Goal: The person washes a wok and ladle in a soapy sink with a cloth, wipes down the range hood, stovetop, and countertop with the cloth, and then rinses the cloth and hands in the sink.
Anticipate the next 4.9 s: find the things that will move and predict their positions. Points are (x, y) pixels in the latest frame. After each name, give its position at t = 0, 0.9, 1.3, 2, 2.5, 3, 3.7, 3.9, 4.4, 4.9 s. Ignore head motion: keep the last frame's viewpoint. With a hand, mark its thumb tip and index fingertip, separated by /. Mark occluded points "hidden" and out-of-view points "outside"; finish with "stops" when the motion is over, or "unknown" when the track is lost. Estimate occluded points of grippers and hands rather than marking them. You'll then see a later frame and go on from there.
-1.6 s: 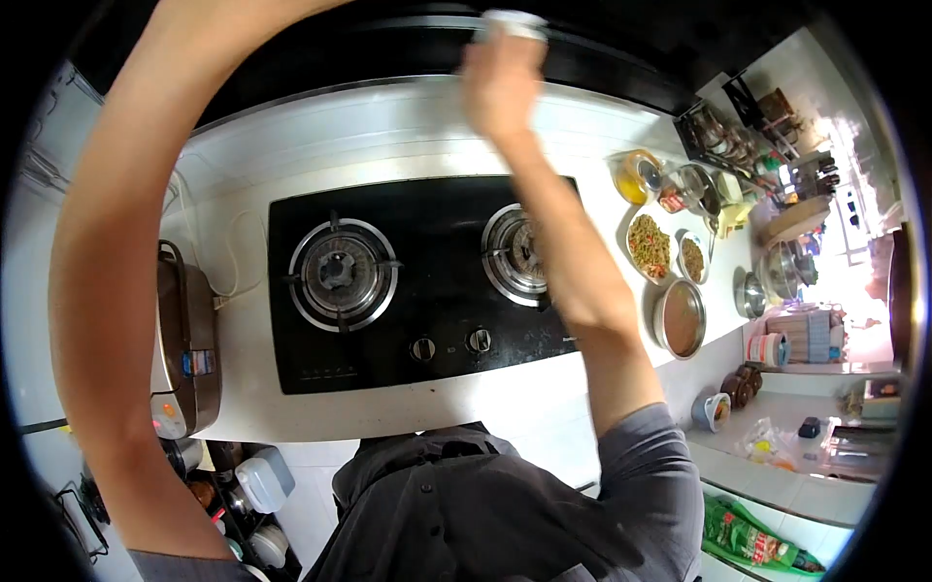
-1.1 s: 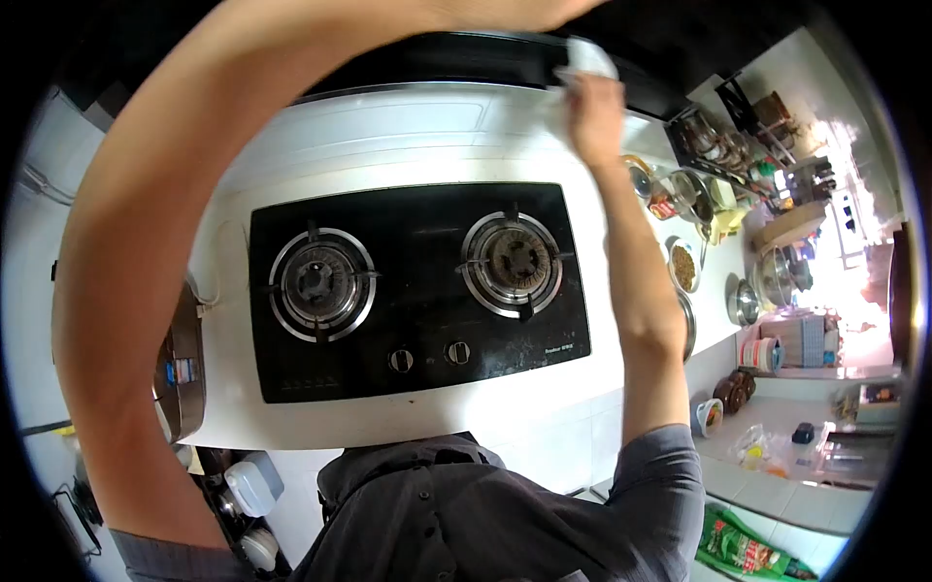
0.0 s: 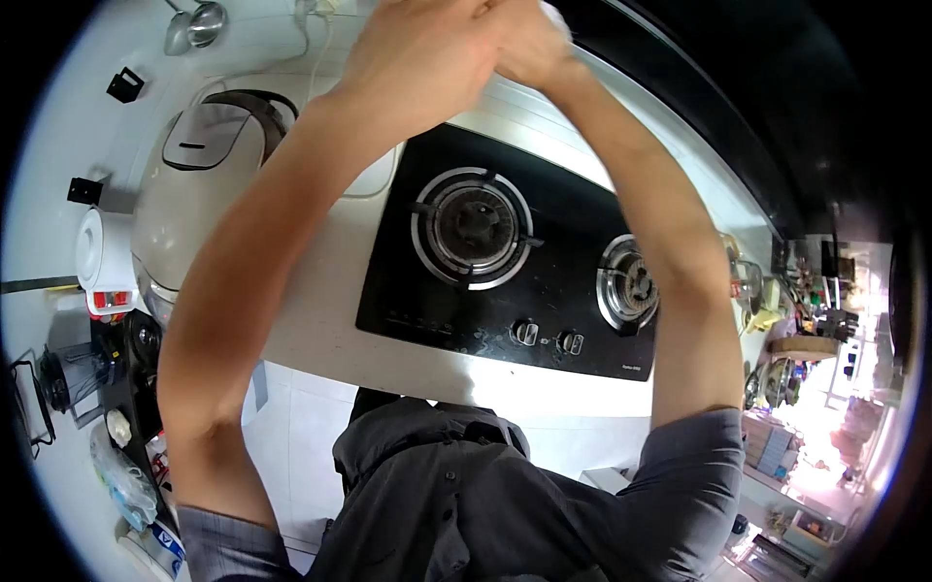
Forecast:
white cleaning cloth: (555, 20) (623, 116) (637, 142) (592, 151) (638, 186) (445, 124) (555, 175) (552, 201) (506, 147) (439, 125)
left hand: (504, 44)/outside (436, 172)/(449, 133) (519, 175)/(537, 143) (534, 193)/(546, 166) (517, 198)/(525, 169) (424, 205)/(422, 175) (411, 248)/(409, 233) (408, 224)/(408, 218) (427, 233)/(408, 191) (422, 257)/(414, 224)
right hand: (461, 49)/(469, 8) (651, 98)/(643, 82) (637, 158)/(638, 155) (588, 158)/(603, 158) (631, 189)/(640, 184) (443, 130)/(435, 121) (558, 185)/(552, 171) (554, 220)/(550, 204) (500, 157)/(492, 144) (447, 135)/(431, 127)

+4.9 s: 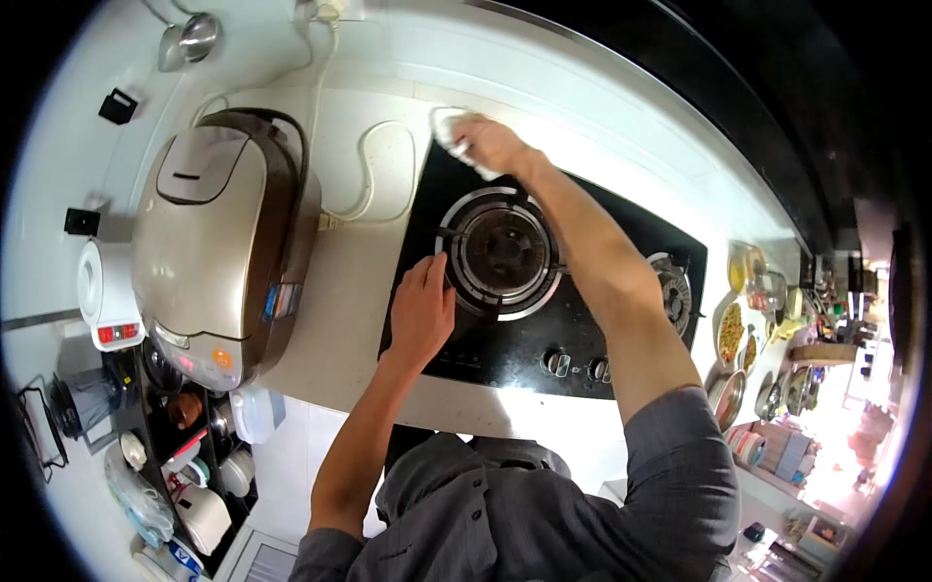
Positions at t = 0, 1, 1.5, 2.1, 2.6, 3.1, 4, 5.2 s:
white cleaning cloth: (462, 140) (628, 225) (686, 235) (701, 295) (661, 382) (658, 387) (607, 395) (550, 384)
left hand: (449, 290)/(440, 254) (567, 321)/(573, 299) (606, 328)/(610, 310) (639, 357)/(643, 341) (604, 393)/(611, 375) (587, 412)/(593, 392) (545, 425)/(549, 406) (497, 454)/(496, 440)
right hand: (470, 151)/(453, 143) (626, 225)/(627, 210) (686, 244)/(676, 228) (696, 323)/(699, 306) (653, 399)/(655, 384) (635, 407)/(647, 391) (584, 415)/(595, 400) (575, 391)/(564, 378)

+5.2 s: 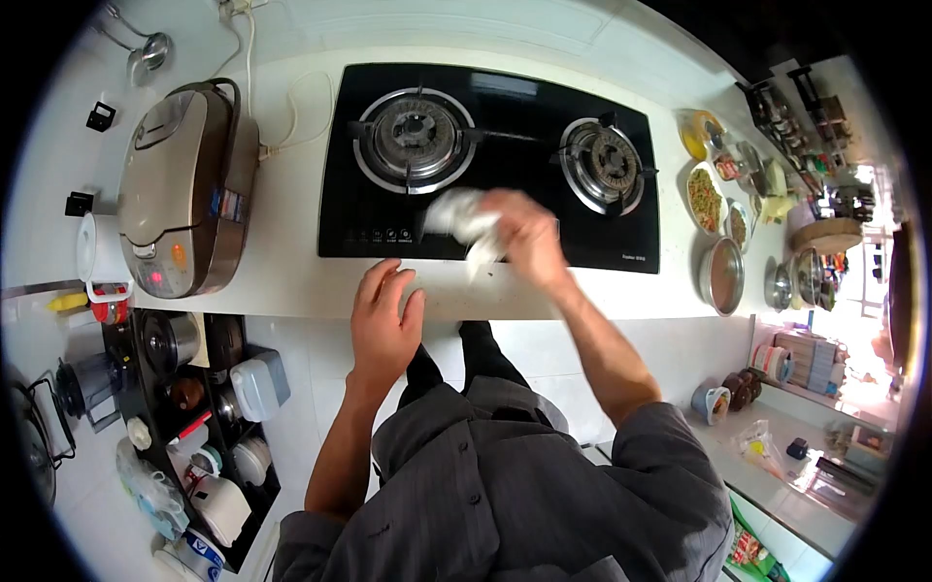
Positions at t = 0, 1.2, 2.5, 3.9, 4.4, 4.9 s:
white cleaning cloth: (467, 224) (348, 210) (367, 279) (671, 273) (662, 194) (654, 126)
left hand: (417, 295)/(409, 275) (390, 236)/(368, 210) (411, 300)/(376, 268) (681, 285)/(677, 252) (667, 209)/(663, 180) (666, 141)/(661, 114)
right hand: (502, 231)/(478, 212) (414, 247)/(406, 231) (499, 334)/(496, 327) (641, 417)/(641, 410) (645, 404)/(643, 398) (651, 378)/(647, 373)

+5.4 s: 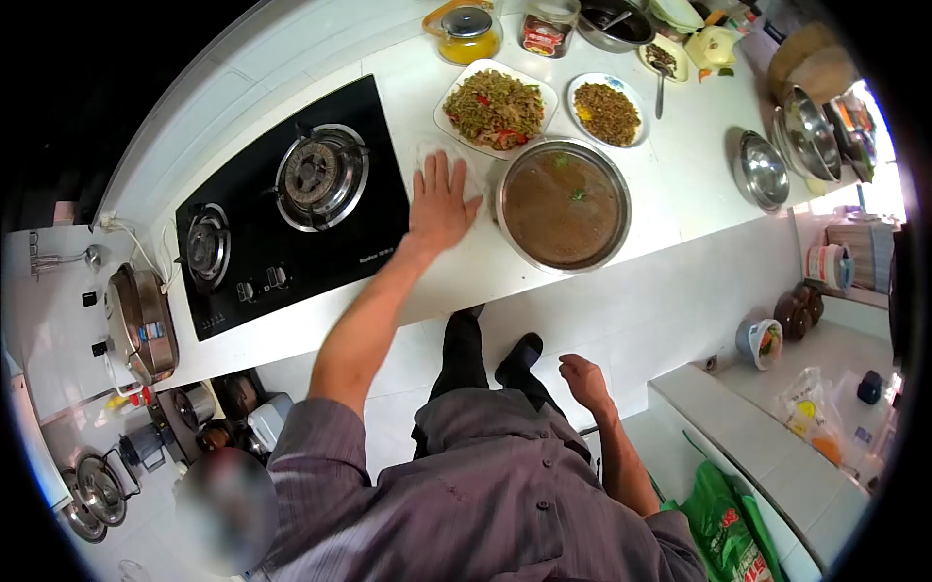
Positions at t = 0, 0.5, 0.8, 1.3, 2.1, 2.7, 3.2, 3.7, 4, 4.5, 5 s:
white cleaning cloth: (443, 182) (481, 221) (492, 214) (567, 207) (708, 214) (494, 259) (468, 201) (455, 176) (455, 182) (471, 180) (472, 144)
steel bowl of brown soup: (564, 205) (564, 205) (567, 204) (684, 257) (708, 367) (678, 312) (610, 252) (566, 217) stops
square white plate of green beans: (495, 108) (495, 108) (495, 108) (495, 108) (495, 108) (495, 108) (495, 108) (495, 108) (495, 108) (494, 110) (516, 90)
left hand: (475, 198)/(458, 160) (514, 255)/(494, 213) (522, 247)/(508, 202) (584, 242)/(579, 195) (693, 240)/(713, 225) (505, 303)/(509, 262) (498, 225)/(469, 184) (458, 180)/(458, 161) (448, 161)/(449, 163) (466, 147)/(467, 146) (467, 110)/(467, 106)
right hand: (563, 367)/(562, 358) (615, 255)/(598, 253) (601, 248)/(590, 245) (694, 312)/(687, 308) (696, 413)/(692, 404) (686, 363)/(680, 350) (641, 301)/(633, 292) (598, 270)/(590, 265) (652, 181)/(639, 175) (552, 92)/(552, 101) (581, 95)/(569, 88)

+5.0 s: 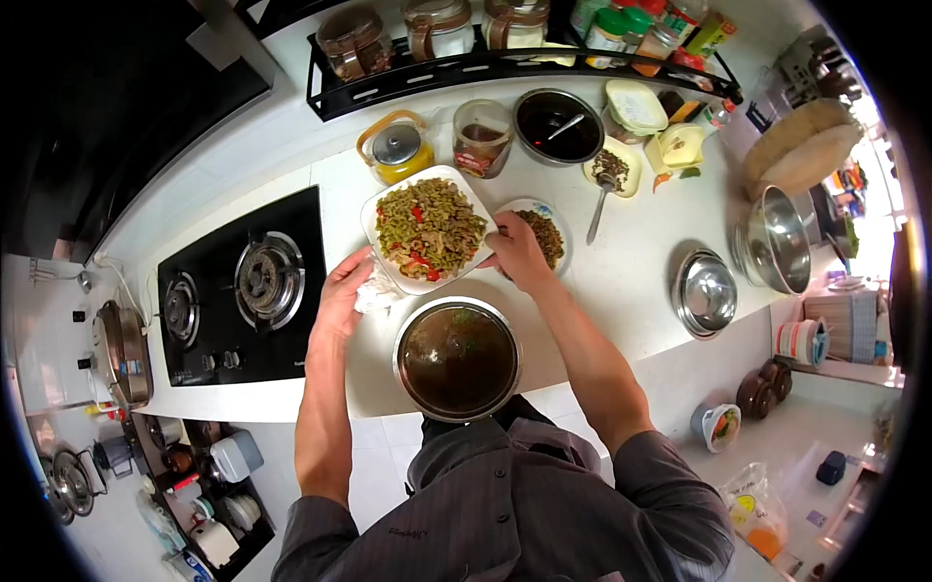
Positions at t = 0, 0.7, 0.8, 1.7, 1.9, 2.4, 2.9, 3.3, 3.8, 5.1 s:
white cleaning cloth: (374, 292) (401, 269) (401, 269) (409, 219) (439, 214) (511, 205) (529, 265) (598, 218) (576, 242) (388, 291)
square white plate of green beans: (430, 228) (582, 129) (574, 123) (567, 128) stops
round plate of minced stir-fry: (537, 237) (537, 237) (537, 237) (529, 248) (570, 261) (623, 303) (644, 333) (642, 354) (622, 348) (486, 116)
left hand: (370, 262)/(376, 250) (401, 282)/(397, 255) (404, 284)/(395, 257) (419, 237)/(404, 209) (478, 228)/(475, 198) (510, 232)/(520, 202) (525, 296)/(551, 274) (595, 248)/(610, 222) (572, 268)/(589, 242) (396, 316)/(391, 283)
right hand: (488, 238)/(481, 226) (622, 161)/(621, 156) (613, 155)/(611, 148) (566, 262)/(559, 261) (601, 282)/(594, 281) (646, 331)/(639, 331) (659, 365)/(652, 366) (655, 385)/(649, 384) (640, 378)/(634, 378) (518, 128)/(514, 133)

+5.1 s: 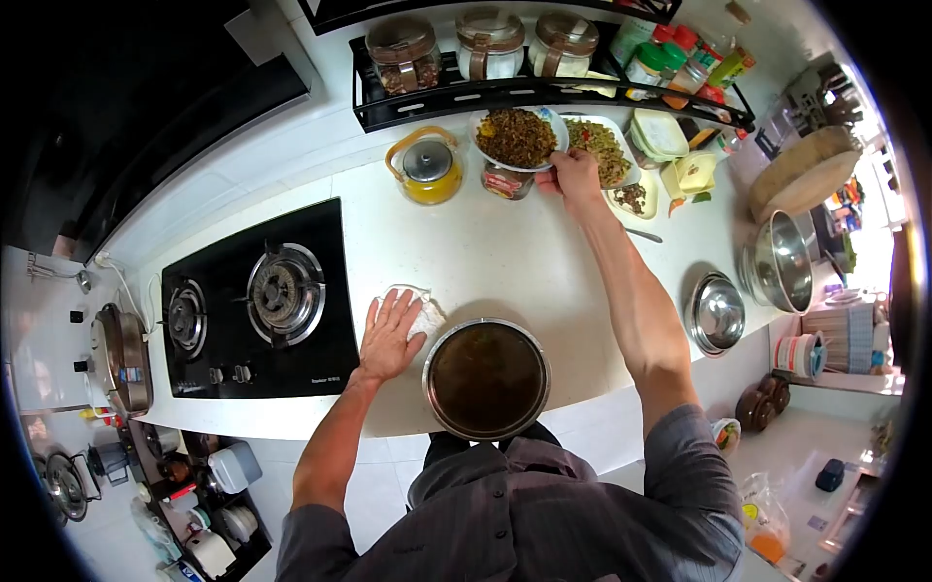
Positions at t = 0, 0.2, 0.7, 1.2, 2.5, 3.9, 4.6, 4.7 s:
white cleaning cloth: (415, 310) (414, 309) (459, 263) (527, 224) (625, 272) (598, 379) (773, 315) (766, 317)
steel bowl of brown soup: (486, 378) (486, 378) (486, 378) (486, 378) (489, 254) stops
left hand: (423, 336)/(417, 302) (422, 336)/(417, 303) (452, 275)/(452, 243) (445, 416)/(451, 403) (458, 295)/(459, 287) (572, 394)/(575, 391) (696, 336)/(688, 319) (700, 334)/(690, 315)
right hand: (552, 153)/(547, 158) (553, 151)/(548, 159) (483, 266)/(479, 246) (530, 244)/(526, 222) (621, 294)/(627, 270) (600, 398)/(600, 382) (763, 317)/(767, 308) (755, 323)/(760, 312)

